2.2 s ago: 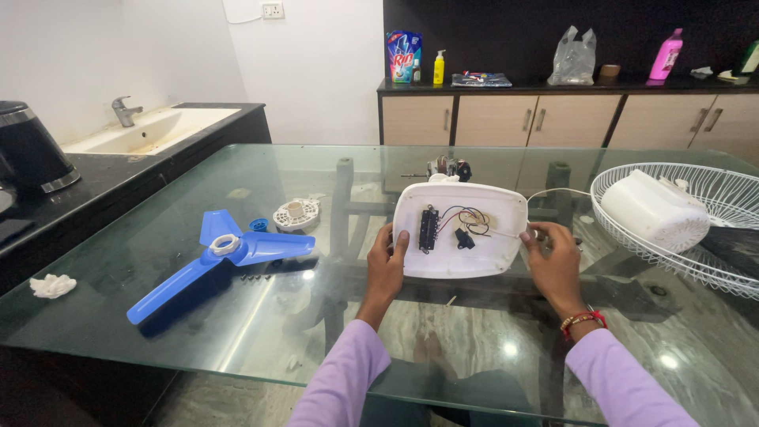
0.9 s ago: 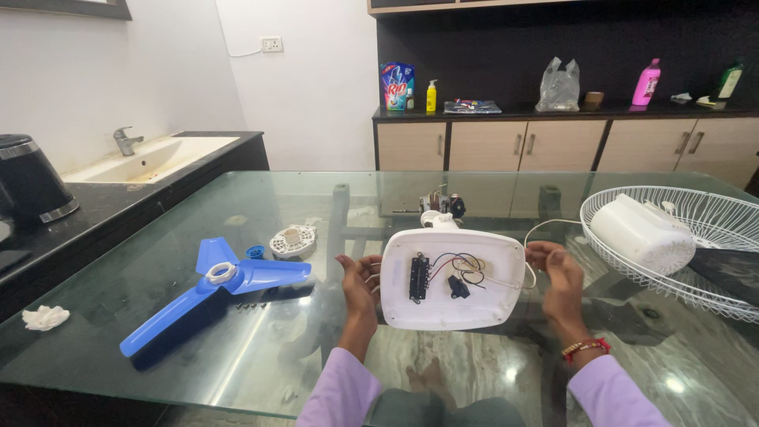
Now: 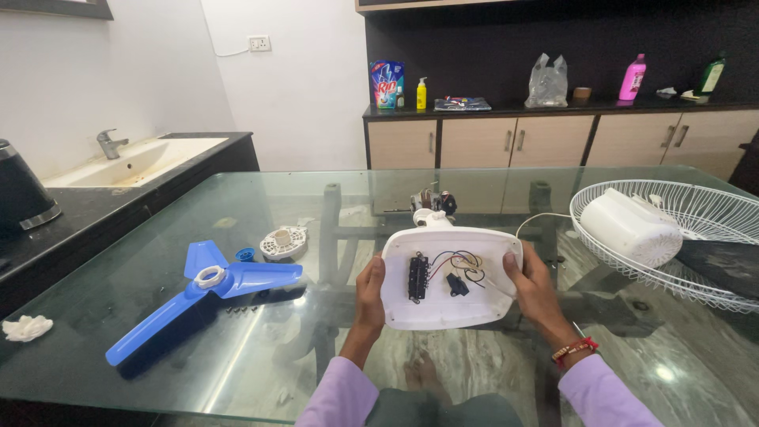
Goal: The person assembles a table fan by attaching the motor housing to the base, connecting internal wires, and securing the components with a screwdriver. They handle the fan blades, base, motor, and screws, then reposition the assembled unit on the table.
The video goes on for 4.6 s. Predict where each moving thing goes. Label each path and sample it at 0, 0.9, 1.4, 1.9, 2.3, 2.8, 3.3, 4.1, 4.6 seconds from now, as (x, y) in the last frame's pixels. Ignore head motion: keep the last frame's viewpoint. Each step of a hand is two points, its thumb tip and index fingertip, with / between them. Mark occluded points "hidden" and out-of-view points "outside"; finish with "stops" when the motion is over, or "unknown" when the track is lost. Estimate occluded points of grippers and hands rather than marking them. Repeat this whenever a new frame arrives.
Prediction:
white table fan body with exposed motor: (448, 268) (486, 241) (481, 251) (488, 259) (484, 259) stops
left hand: (375, 261)/(396, 252) (437, 239)/(435, 246) (461, 228)/(472, 240) (451, 245)/(452, 258) (408, 231)/(414, 250) (426, 220)/(437, 236) (437, 219)/(435, 230) (438, 216)/(430, 227) (420, 213)/(423, 228)
right hand: (508, 254)/(499, 245) (568, 248)/(556, 249) (567, 247)/(553, 247) (576, 244)/(565, 242) (576, 244)/(564, 240) (574, 246)/(562, 253) (574, 241)/(562, 257) (574, 243)/(558, 248) (573, 244)/(558, 248)

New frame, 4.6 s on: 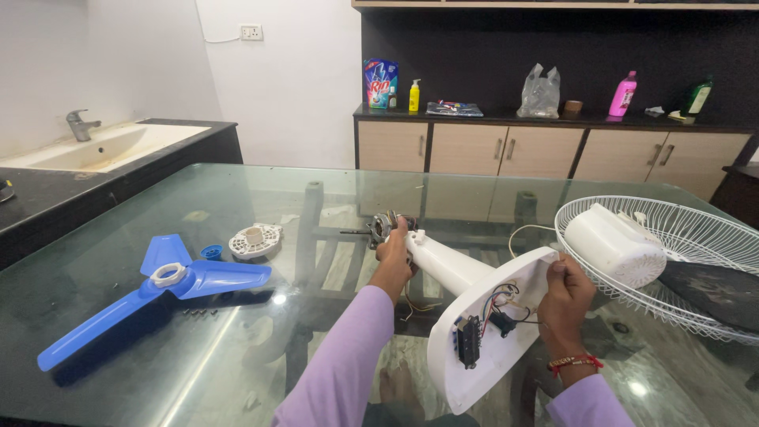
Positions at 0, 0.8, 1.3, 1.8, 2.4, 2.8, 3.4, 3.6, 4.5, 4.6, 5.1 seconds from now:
white table fan body with exposed motor: (460, 272) (459, 243) (437, 235) (435, 234) (434, 237) (430, 240) (434, 240) (438, 243) (437, 242) (429, 233) (429, 233)
left hand: (402, 218)/(405, 233) (400, 159)/(379, 175) (404, 133)/(357, 129) (427, 134)/(371, 123) (432, 137)/(376, 120) (431, 138)/(376, 120) (433, 137)/(379, 122) (443, 143)/(390, 122) (454, 151)/(393, 128) (449, 159)/(384, 137) (376, 237)/(341, 218)
right hand: (557, 260)/(541, 264) (544, 255)/(531, 251) (512, 278)/(498, 260) (491, 284)/(493, 269) (469, 323)/(479, 313) (478, 323)/(482, 314) (490, 303)/(492, 296) (486, 302)/(489, 298) (478, 305)/(481, 301) (477, 306)/(479, 303) (477, 294)/(481, 284)

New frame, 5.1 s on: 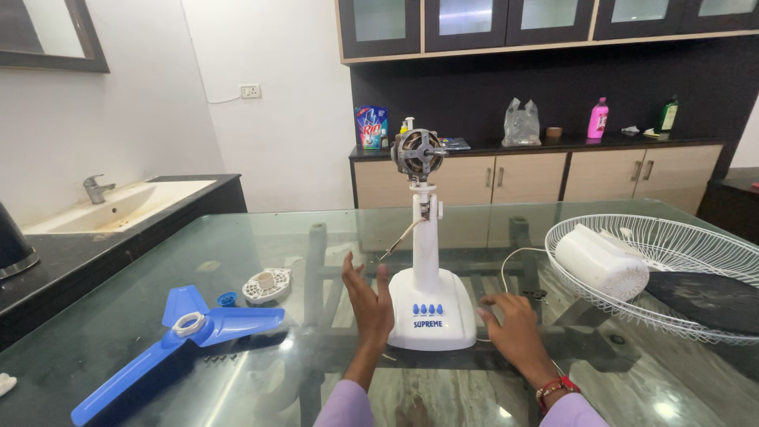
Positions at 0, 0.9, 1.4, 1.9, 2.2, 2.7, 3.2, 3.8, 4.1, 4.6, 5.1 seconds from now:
white table fan body with exposed motor: (426, 249) (420, 253) (417, 249) (416, 249) (412, 258) (416, 254) (416, 254) (418, 256) (421, 259) (423, 262) (417, 257)
left hand: (383, 267)/(350, 252) (424, 316)/(391, 283) (397, 298)/(394, 294) (382, 296)/(378, 290) (385, 294)/(381, 289) (481, 345)/(470, 290) (426, 305)/(414, 282) (405, 247)/(389, 234) (444, 194)/(374, 186) (441, 198)/(408, 199) (429, 203)/(424, 204)
right hand: (482, 312)/(484, 303) (421, 278)/(446, 249) (408, 272)/(426, 236) (409, 276)/(433, 246) (431, 293)/(449, 265) (484, 278)/(446, 277) (520, 256)/(462, 261) (445, 317)/(456, 288) (444, 317)/(452, 299) (442, 317)/(451, 297) (434, 324)/(442, 305)

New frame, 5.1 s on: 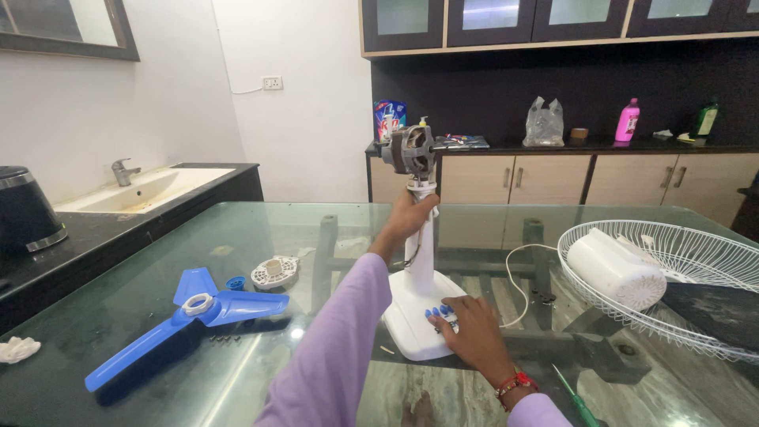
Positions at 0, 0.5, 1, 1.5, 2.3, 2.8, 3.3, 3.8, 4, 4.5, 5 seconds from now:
left hand: (436, 198)/(432, 199) (433, 205)/(411, 204) (438, 212)/(428, 195) (436, 199)/(425, 185) (424, 209)/(424, 183) (445, 193)/(421, 175) (459, 185)/(401, 174) (438, 201)/(378, 175) (410, 228)/(360, 195) (371, 285)/(333, 263) (396, 312)/(371, 286)
right hand: (433, 320)/(444, 302) (429, 322)/(440, 299) (420, 331)/(433, 313) (419, 336)/(436, 298) (393, 358)/(404, 350) (420, 330)/(423, 330) (418, 329)/(420, 328) (430, 313)/(433, 309) (457, 297)/(460, 291) (478, 294)/(499, 274) (460, 307)/(478, 285)

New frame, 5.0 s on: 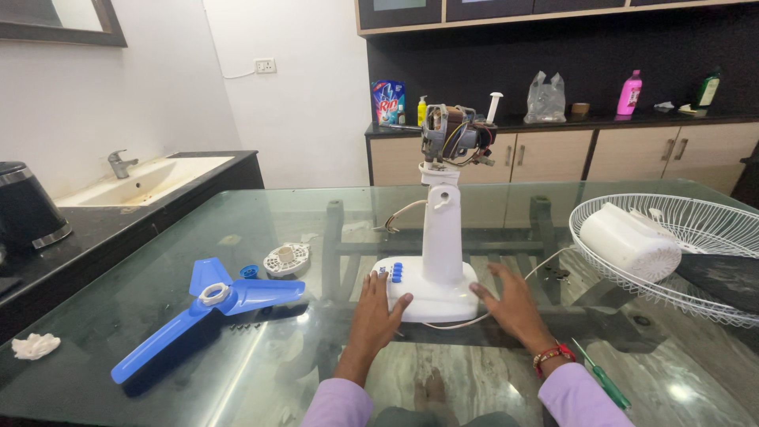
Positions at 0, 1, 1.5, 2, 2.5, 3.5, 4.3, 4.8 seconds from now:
green-handled screwdriver: (600, 374) (600, 374) (579, 365) (519, 228) (480, 204) (467, 204) (466, 204) (458, 200)
left hand: (409, 296)/(383, 271) (377, 271)/(373, 290) (396, 225)/(383, 221) (444, 184)/(413, 156) (444, 192)/(428, 168) (442, 194)/(428, 171) (442, 195)/(430, 173) (439, 197)/(425, 176)
right hand: (474, 287)/(490, 266) (536, 272)/(547, 271) (575, 374)/(588, 366) (513, 237)/(517, 227) (468, 206)/(468, 216) (480, 211)/(479, 206) (465, 201)/(460, 205) (474, 208)/(470, 193)

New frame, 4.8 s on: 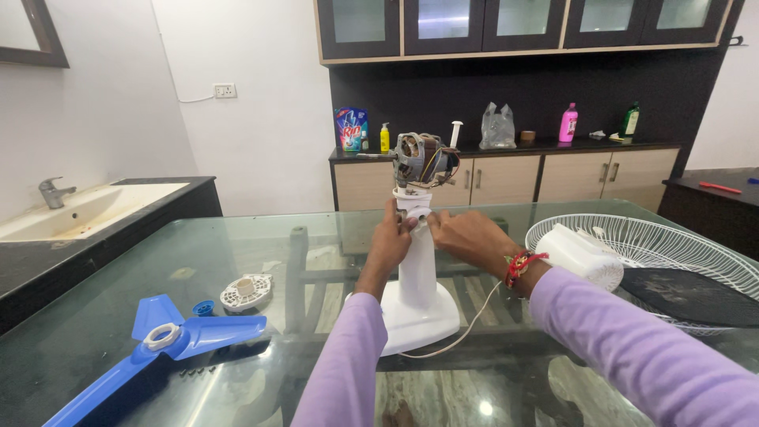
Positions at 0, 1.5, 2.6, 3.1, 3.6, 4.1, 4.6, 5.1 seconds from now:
right hand: (447, 230)/(442, 215) (447, 226)/(448, 219) (438, 220)/(444, 214) (451, 225)/(447, 221) (436, 216)/(440, 220) (447, 221)/(446, 219) (429, 217)/(435, 228) (429, 229)/(436, 222)

